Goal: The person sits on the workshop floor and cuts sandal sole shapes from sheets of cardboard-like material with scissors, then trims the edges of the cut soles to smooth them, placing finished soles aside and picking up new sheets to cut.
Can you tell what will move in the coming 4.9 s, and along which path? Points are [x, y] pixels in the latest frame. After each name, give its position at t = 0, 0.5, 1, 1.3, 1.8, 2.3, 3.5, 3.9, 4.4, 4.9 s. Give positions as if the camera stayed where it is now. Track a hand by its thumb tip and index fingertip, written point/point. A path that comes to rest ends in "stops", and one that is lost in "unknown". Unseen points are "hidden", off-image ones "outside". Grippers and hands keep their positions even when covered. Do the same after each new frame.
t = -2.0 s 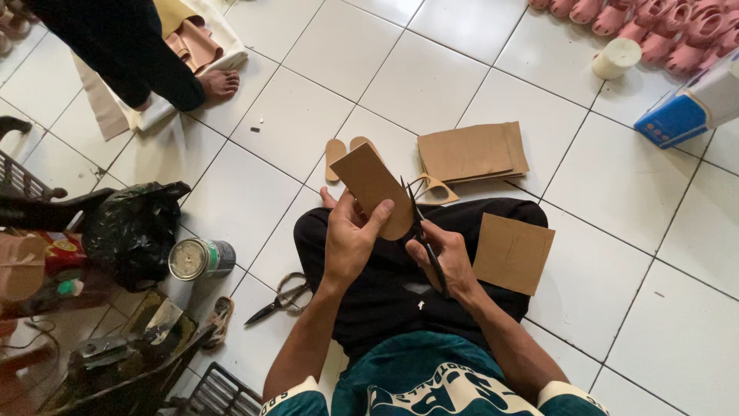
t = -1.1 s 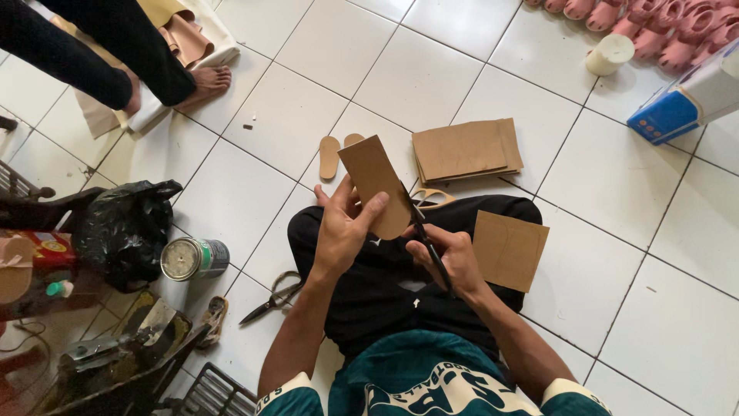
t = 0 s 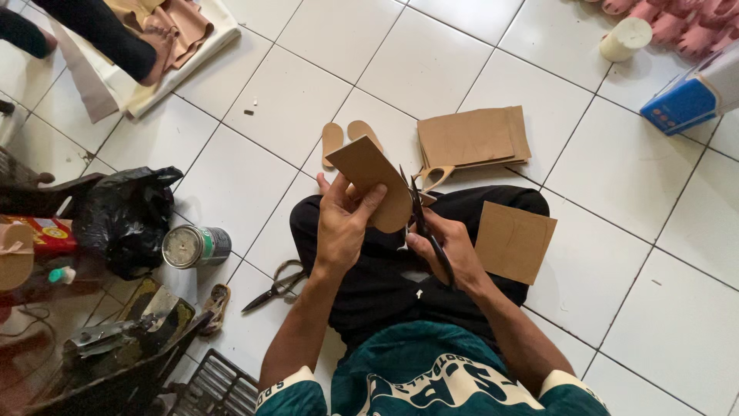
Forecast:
black scissors: [425, 229] [426, 231] [427, 231] [429, 234] [429, 234] [434, 237] [440, 245] [437, 238] [438, 231] [439, 232]
brown cardboard sole blank: [373, 185] [375, 182] [378, 184] [379, 185] [381, 191] [392, 200] [404, 217] [408, 228] [412, 231] [413, 235]
left hand: [383, 189]/[376, 165] [385, 189]/[380, 166] [386, 191]/[384, 171] [388, 192]/[385, 167] [384, 187]/[376, 162] [393, 197]/[388, 174] [400, 195]/[398, 177] [406, 199]/[405, 184] [411, 201]/[413, 187] [415, 205]/[418, 194]
right hand: [410, 237]/[407, 205] [406, 233]/[406, 221] [410, 235]/[407, 221] [413, 236]/[409, 224] [407, 234]/[410, 227] [415, 237]/[411, 226] [418, 240]/[416, 225] [417, 234]/[411, 215] [419, 234]/[416, 213] [424, 231]/[420, 211]

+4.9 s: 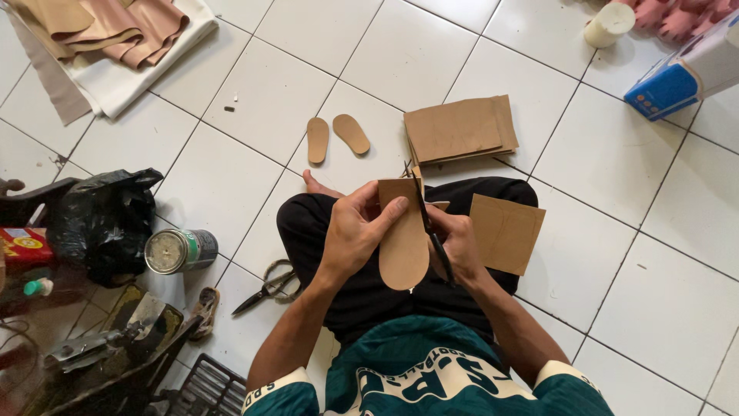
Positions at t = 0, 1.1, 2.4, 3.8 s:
black scissors: [430, 228] [435, 231] [415, 178] [419, 182]
brown cardboard sole blank: [403, 233] [390, 231] [366, 160] [362, 159]
left hand: [404, 203]/[406, 190] [408, 200]/[407, 191] [386, 154]/[372, 131] [388, 151]/[382, 134]
right hand: [415, 228]/[410, 207] [416, 235]/[415, 214] [397, 171]/[397, 165] [401, 181]/[402, 172]

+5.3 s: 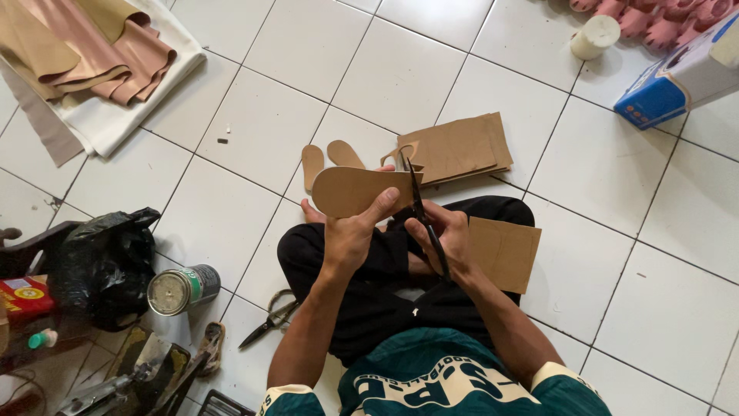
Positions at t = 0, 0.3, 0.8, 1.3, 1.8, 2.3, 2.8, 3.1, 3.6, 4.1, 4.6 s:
brown cardboard sole blank: [361, 192] [360, 184] [361, 188] [358, 184] [356, 175] [356, 166] [347, 163] [353, 170] [355, 174] stops
left hand: [394, 190]/[390, 172] [387, 185]/[384, 163] [392, 191]/[388, 185] [390, 193]/[385, 187] [389, 190]/[380, 182] [382, 181]/[377, 177] [369, 177]/[372, 178] [378, 183]/[378, 184] [379, 188]/[380, 185] [380, 188]/[378, 184] [381, 188]/[370, 185]
right hand: [405, 221]/[405, 211] [404, 221]/[401, 209] [405, 224]/[403, 211] [404, 228]/[402, 214] [403, 231]/[402, 221] [401, 229]/[395, 216] [394, 230]/[389, 210] [394, 230]/[392, 212] [396, 226]/[398, 212] [397, 233]/[399, 220] [400, 235]/[405, 227]

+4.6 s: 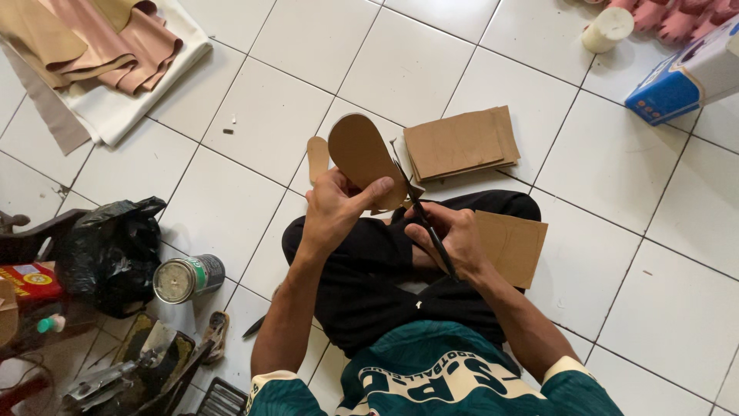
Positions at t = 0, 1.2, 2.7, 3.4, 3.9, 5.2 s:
black scissors: [420, 215] [422, 213] [451, 200] [451, 190] [445, 232] [447, 224]
brown cardboard sole blank: [366, 162] [348, 203] [348, 201] [390, 210] [386, 231] [391, 236]
left hand: [387, 180]/[376, 177] [373, 200]/[368, 188] [367, 194]/[358, 180] [394, 210]/[373, 181] [395, 231]/[389, 214] [376, 217]/[377, 193]
right hand: [405, 228]/[410, 220] [407, 244]/[426, 202] [421, 220]/[427, 194] [418, 209]/[428, 174] [441, 259]/[452, 222] [431, 233]/[440, 203]

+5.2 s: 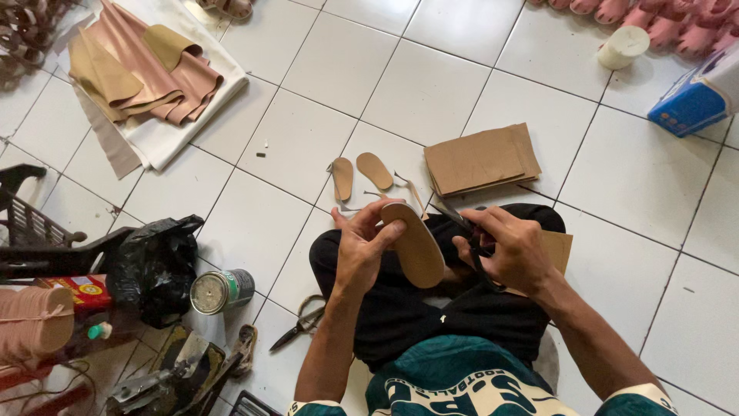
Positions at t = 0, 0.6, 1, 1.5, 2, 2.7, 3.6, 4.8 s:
black scissors: [469, 233] [461, 246] [462, 250] [462, 251] [470, 239] [442, 219] [492, 261] [479, 262]
brown cardboard sole blank: [413, 245] [425, 258] [424, 259] [408, 259] [400, 247] [401, 210] [345, 169] [371, 156]
left hand: [399, 226]/[399, 204] [407, 242]/[410, 219] [410, 246]/[412, 225] [396, 251]/[407, 228] [395, 231]/[391, 203] [401, 228]/[393, 215] [360, 165]/[327, 165] [379, 142]/[367, 149]
right hand: [453, 242]/[461, 214] [450, 261]/[452, 233] [450, 267]/[454, 241] [459, 269]/[466, 244] [456, 255]/[465, 231] [415, 232]/[419, 213] [467, 256]/[470, 248] [456, 255]/[461, 248]

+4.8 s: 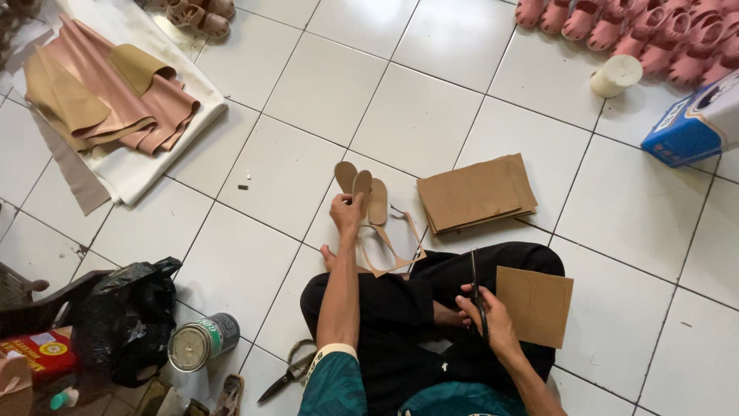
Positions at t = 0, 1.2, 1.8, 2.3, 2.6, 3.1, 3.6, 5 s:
black scissors: [478, 300] [474, 299] [471, 318] [461, 320] [446, 310] [446, 272] [454, 273] [590, 320]
brown cardboard sole blank: [361, 191] [395, 152] stops
brown cardboard sole: hidden [358, 190] [299, 196] [306, 201] [326, 220] [417, 262] [418, 267] [353, 194]
cardboard offcut with sole-shaped holes: [389, 244] [389, 244] [361, 241] [356, 231] [364, 233] [394, 279] [435, 339] [431, 321]
left hand: [369, 177]/[356, 182] [352, 177]/[351, 179] [285, 187]/[287, 188] [293, 185]/[293, 188] [315, 210]/[313, 199] [411, 290]/[404, 263] [414, 270]/[410, 253] [394, 259]/[387, 244]
right hand: [455, 294]/[458, 284] [451, 293]/[455, 284] [444, 313]/[446, 301] [436, 320]/[442, 307] [422, 311]/[426, 298] [417, 267]/[425, 259] [429, 268]/[436, 259] [561, 302]/[574, 292]

